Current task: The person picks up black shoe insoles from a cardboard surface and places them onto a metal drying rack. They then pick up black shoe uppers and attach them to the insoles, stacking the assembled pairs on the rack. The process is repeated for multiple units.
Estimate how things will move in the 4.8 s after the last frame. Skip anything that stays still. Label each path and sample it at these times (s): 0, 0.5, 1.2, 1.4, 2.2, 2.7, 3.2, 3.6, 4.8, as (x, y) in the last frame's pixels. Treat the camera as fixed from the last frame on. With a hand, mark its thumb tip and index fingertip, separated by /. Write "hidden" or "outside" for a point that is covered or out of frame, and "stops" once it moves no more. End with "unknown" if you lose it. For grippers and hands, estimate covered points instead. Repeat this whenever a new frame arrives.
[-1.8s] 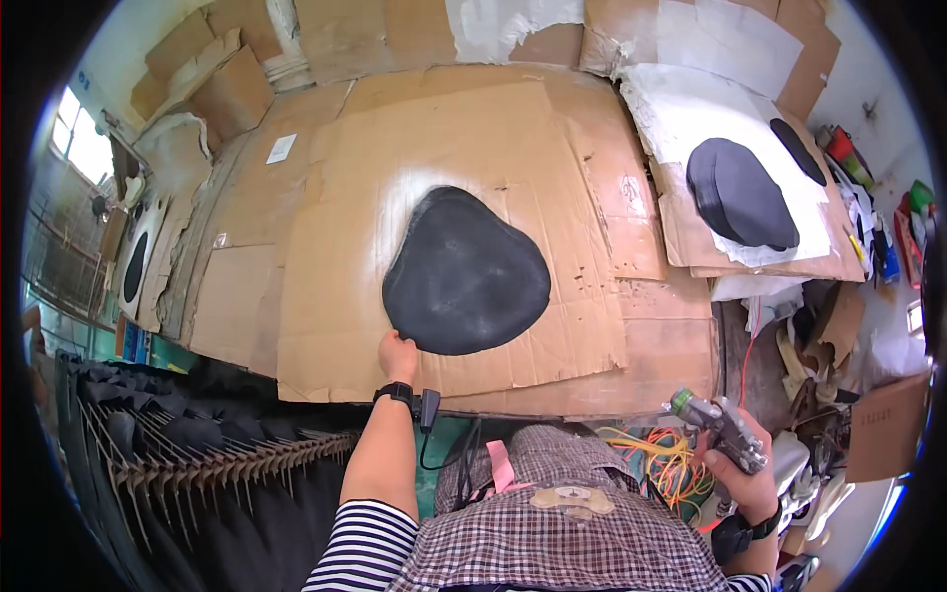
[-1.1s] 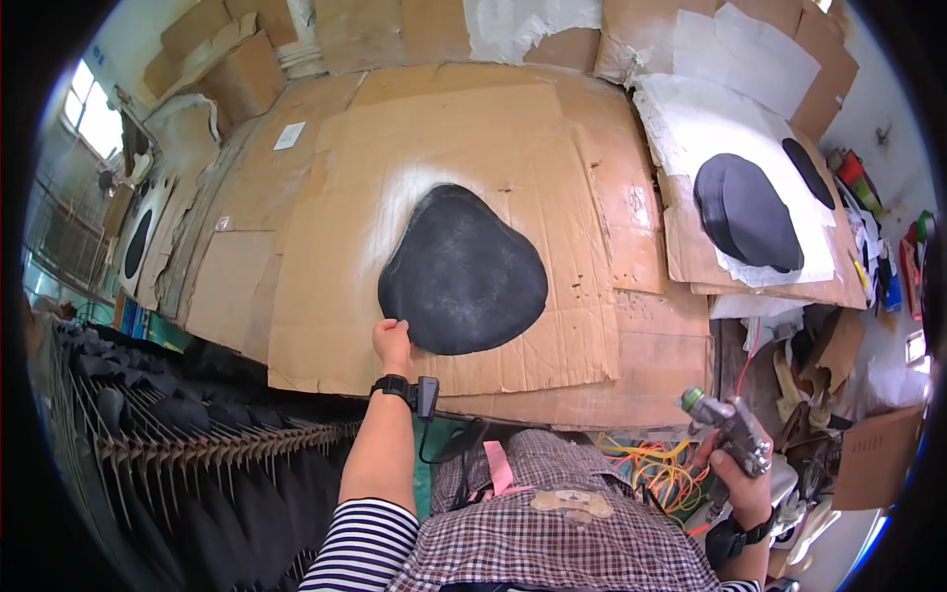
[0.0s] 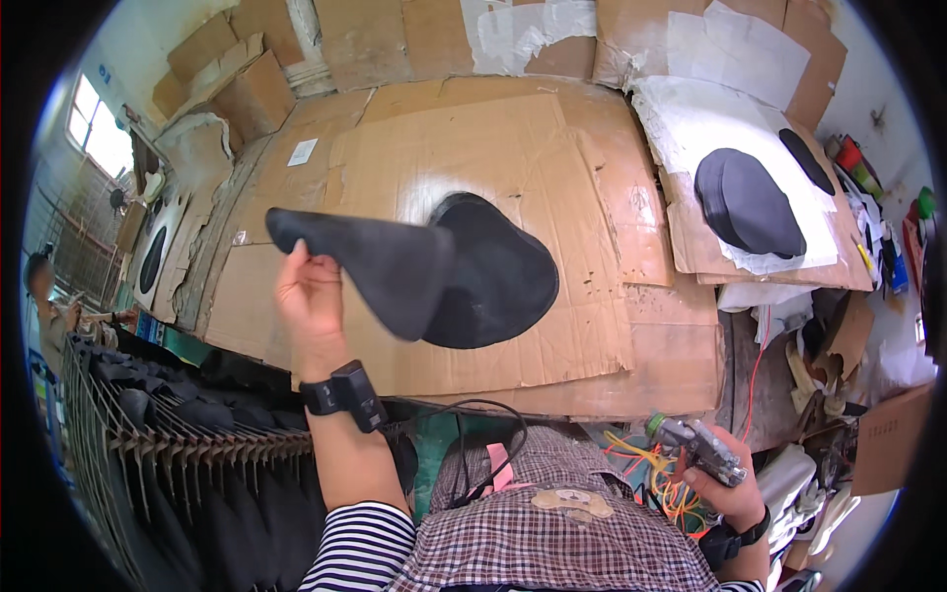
metal spray gun with green nozzle: (700, 445) (695, 492) (686, 501) (655, 481) (678, 429) (685, 437) (675, 470) (709, 433) (462, 375)
black pear-shaped sheet: (377, 263) (318, 334) (296, 334) (303, 328) (306, 314) (321, 300) (322, 293) (314, 301) hidden
left hand: (298, 247)/(296, 231) (243, 320)/(240, 307) (247, 329)/(239, 316) (252, 328)/(243, 314) (260, 317)/(250, 301) (274, 299)/(265, 283) (270, 297)/(260, 280) (262, 303)/(253, 285) unknown
right hand: (685, 477)/(691, 427) (671, 522)/(685, 468) (659, 529)/(682, 473) (624, 515)/(641, 459) (656, 464)/(670, 407) (661, 470)/(677, 416) (654, 504)/(661, 452) (690, 462)/(705, 416) (475, 400)/(446, 381)

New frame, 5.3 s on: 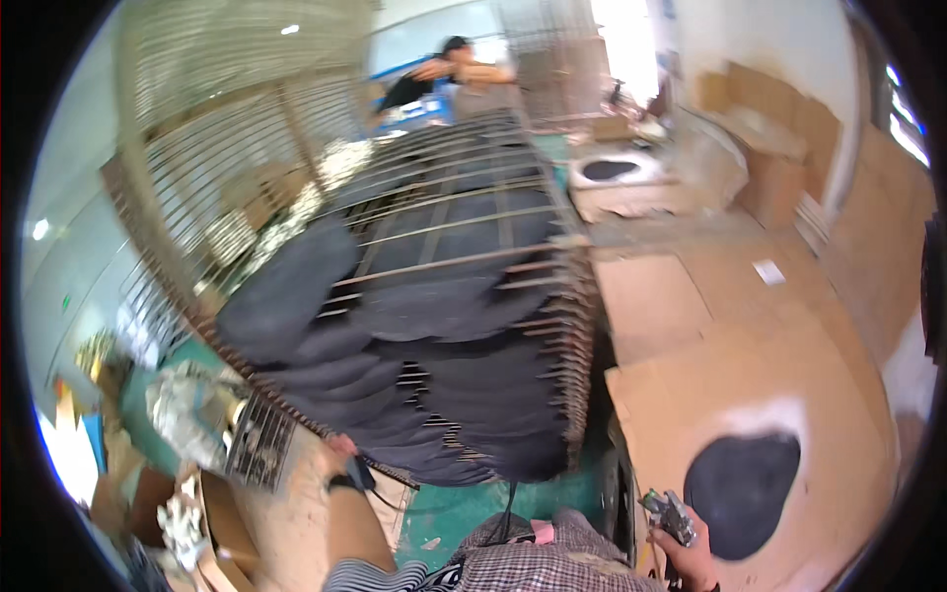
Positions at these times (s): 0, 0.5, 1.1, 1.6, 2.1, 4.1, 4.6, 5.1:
metal spray gun with green nozzle: (670, 517) outside outside outside outside hidden hidden outside
black pear-shaped sheet: (740, 490) (740, 490) (749, 489) (813, 449) (866, 393) (418, 76) (433, 180) hidden
black pear-shaped sheet: hidden hidden hidden (775, 499) (775, 499) (727, 475) (722, 469) (744, 521)
left hand: (324, 437)/(330, 444) (669, 456)/(668, 457) (721, 449)/(720, 450) (820, 364)/(822, 366) (865, 271)/(868, 273) (378, 38)/(379, 35) (406, 177)/(395, 180) (478, 74)/(485, 73)
right hand: (652, 534)/(662, 507) outside outside outside outside/(748, 589) (770, 512)/(777, 498) (763, 491)/(765, 480) (773, 563)/(790, 544)

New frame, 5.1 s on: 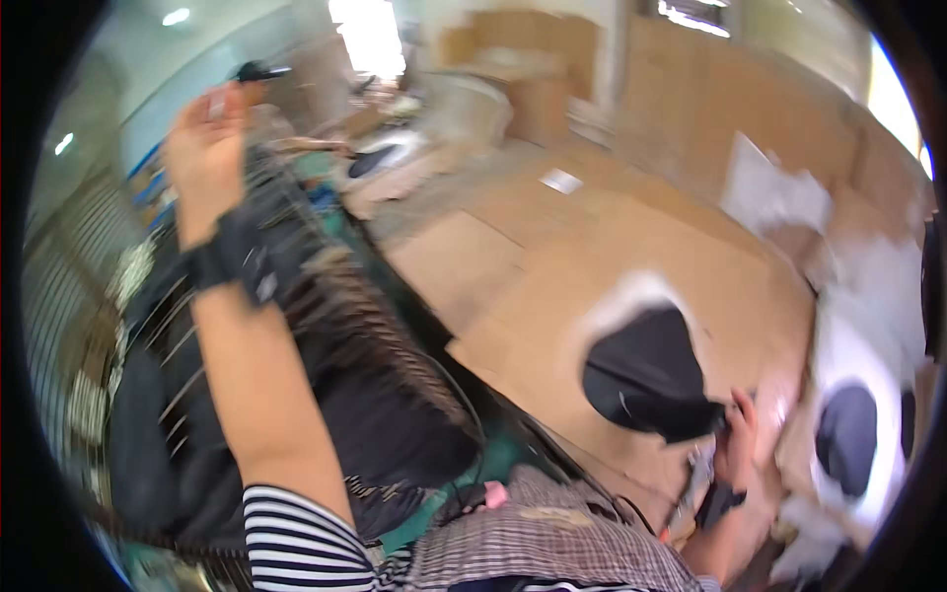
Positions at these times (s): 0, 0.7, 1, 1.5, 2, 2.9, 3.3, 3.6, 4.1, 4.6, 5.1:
black pear-shaped sheet: (673, 403) (771, 459) (778, 395) (730, 289) (718, 270) (662, 382) (651, 377) (649, 378) (651, 369) (641, 372) (642, 373)
left hand: (206, 105)/(212, 100) (608, 374)/(605, 365) (615, 389)/(616, 384) (617, 387)/(611, 373) (665, 361)/(671, 351) (609, 373)/(609, 360) (599, 358)/(601, 339) (595, 357)/(602, 336) (632, 389)/(633, 363) (631, 402)/(638, 376) (621, 394)/(628, 369)
right hand: (731, 415)/(735, 392) (805, 482)/(819, 458) (809, 408)/(819, 377) (777, 316)/(786, 284) (744, 299)/(757, 265) (678, 443)/(688, 437) (658, 435)/(658, 431) (649, 440)/(648, 438) (687, 391)/(695, 382) (690, 387)/(692, 385) (798, 417)/(807, 407)

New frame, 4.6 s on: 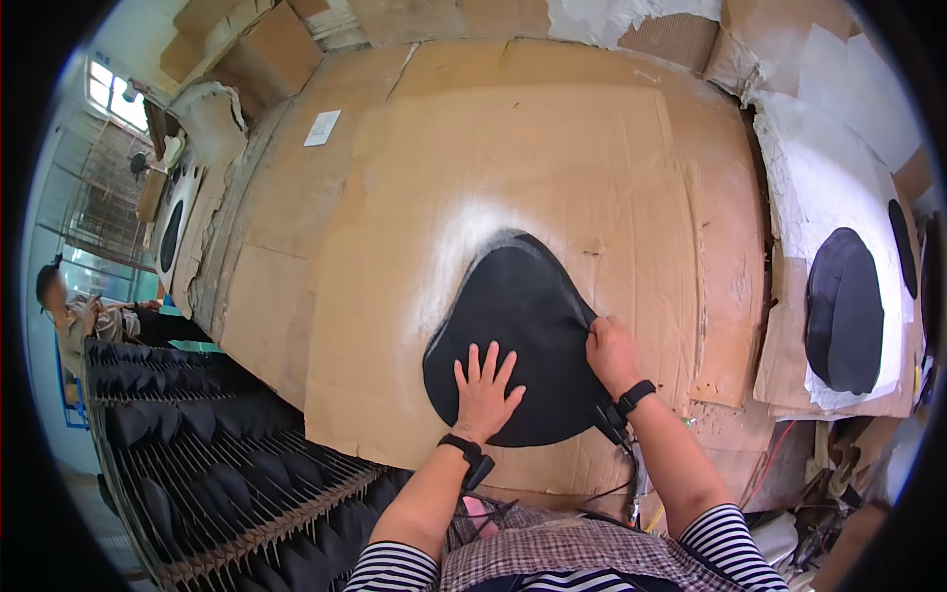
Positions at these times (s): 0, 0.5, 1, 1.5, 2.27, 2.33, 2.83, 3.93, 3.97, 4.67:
bunch of black pear-shaped sheets: (846, 309) (846, 309) (848, 315) (810, 340) (712, 349) (687, 350) (512, 311) (517, 341) (517, 340) (523, 346)
left hand: (520, 391)/(512, 355) (502, 386)/(496, 349) (525, 365)/(513, 331) (772, 390)/(818, 352) (713, 343)/(721, 306) (665, 349)/(669, 316) (378, 336)/(392, 314) (440, 373)/(442, 370) (438, 372)/(442, 368) (412, 371)/(420, 370)
right hand: (593, 335)/(595, 331) (773, 328)/(783, 314) (829, 351)/(837, 341) (808, 401)/(814, 391) (691, 398)/(674, 386) (705, 387)/(686, 371) (634, 277)/(628, 241) (585, 370)/(590, 348) (583, 371)/(589, 349) (803, 330)/(832, 315)

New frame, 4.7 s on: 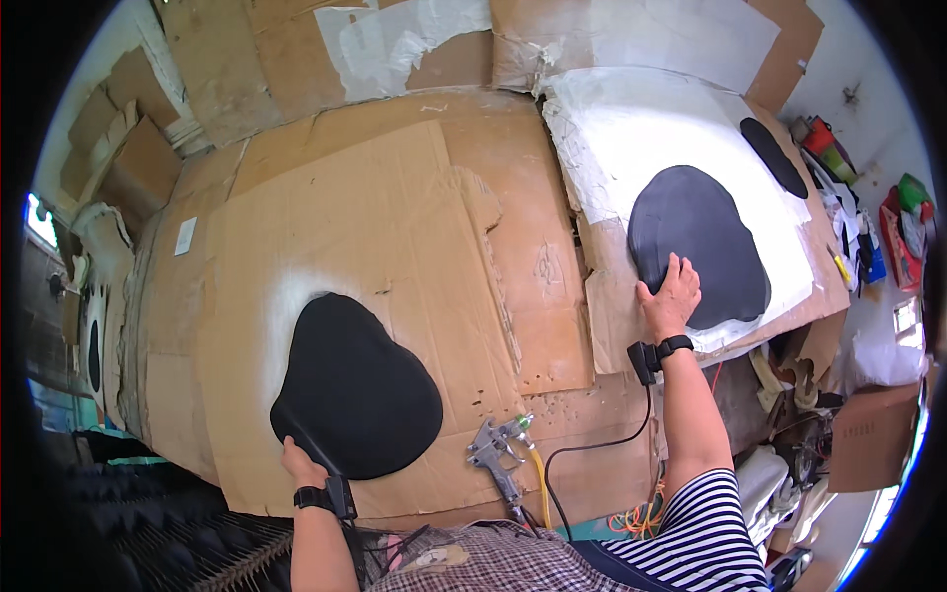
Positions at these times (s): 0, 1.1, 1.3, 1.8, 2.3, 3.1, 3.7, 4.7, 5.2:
bunch of black pear-shaped sheets: (697, 246) (697, 245) (697, 243) (643, 285) (575, 368) (349, 378) (360, 398) (359, 394) (360, 390)
left hand: (288, 434)/(298, 432) (272, 435)/(261, 437) (267, 436)/(255, 437) (529, 382)/(537, 324) (571, 380)/(569, 362) (252, 378)/(269, 361) (332, 453)/(341, 448) (312, 437)/(313, 441) (310, 442)/(296, 440)
right hand: (646, 284)/(675, 256) (665, 281)/(671, 262) (679, 275)/(683, 260) (662, 354)/(653, 336) (636, 392)/(643, 375) (427, 325)/(420, 311) (431, 408)/(438, 383) (431, 378)/(439, 370) (468, 408)/(469, 372)

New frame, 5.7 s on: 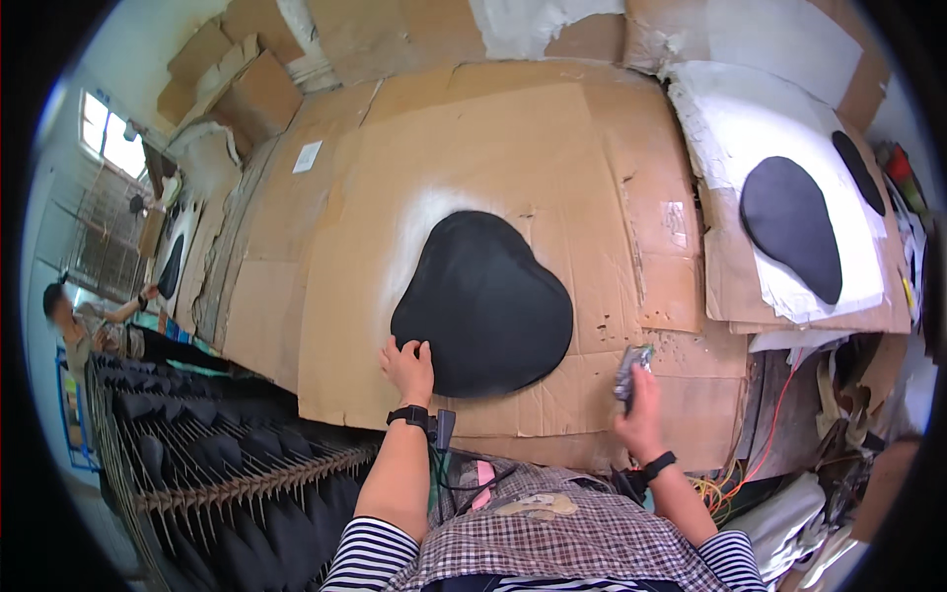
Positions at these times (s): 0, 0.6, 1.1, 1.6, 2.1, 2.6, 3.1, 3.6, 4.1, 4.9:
metal spray gun with green nozzle: (632, 374) (633, 539) outside outside outside (598, 588) (616, 581) outside outside outside
black pear-shaped sheet: (482, 305) (482, 305) (482, 305) (482, 305) (482, 305) (482, 305) (482, 305) (482, 305) (484, 306) (339, 364)
left hand: (424, 353)/(410, 341) (453, 357)/(429, 333) (374, 395)/(359, 384) (350, 385)/(340, 376) (338, 375)/(333, 367) (383, 369)/(383, 364) (416, 352)/(410, 340) (418, 344)/(417, 342) (426, 346)/(421, 340) (298, 342)/(295, 326)
right hand: (625, 409)/(636, 367) (621, 554)/(647, 499) outside/(598, 557) outside/(606, 579) outside/(667, 556) outside/(643, 526) (601, 586)/(641, 530) outside/(638, 558) outside/(689, 551) outside/(668, 552)

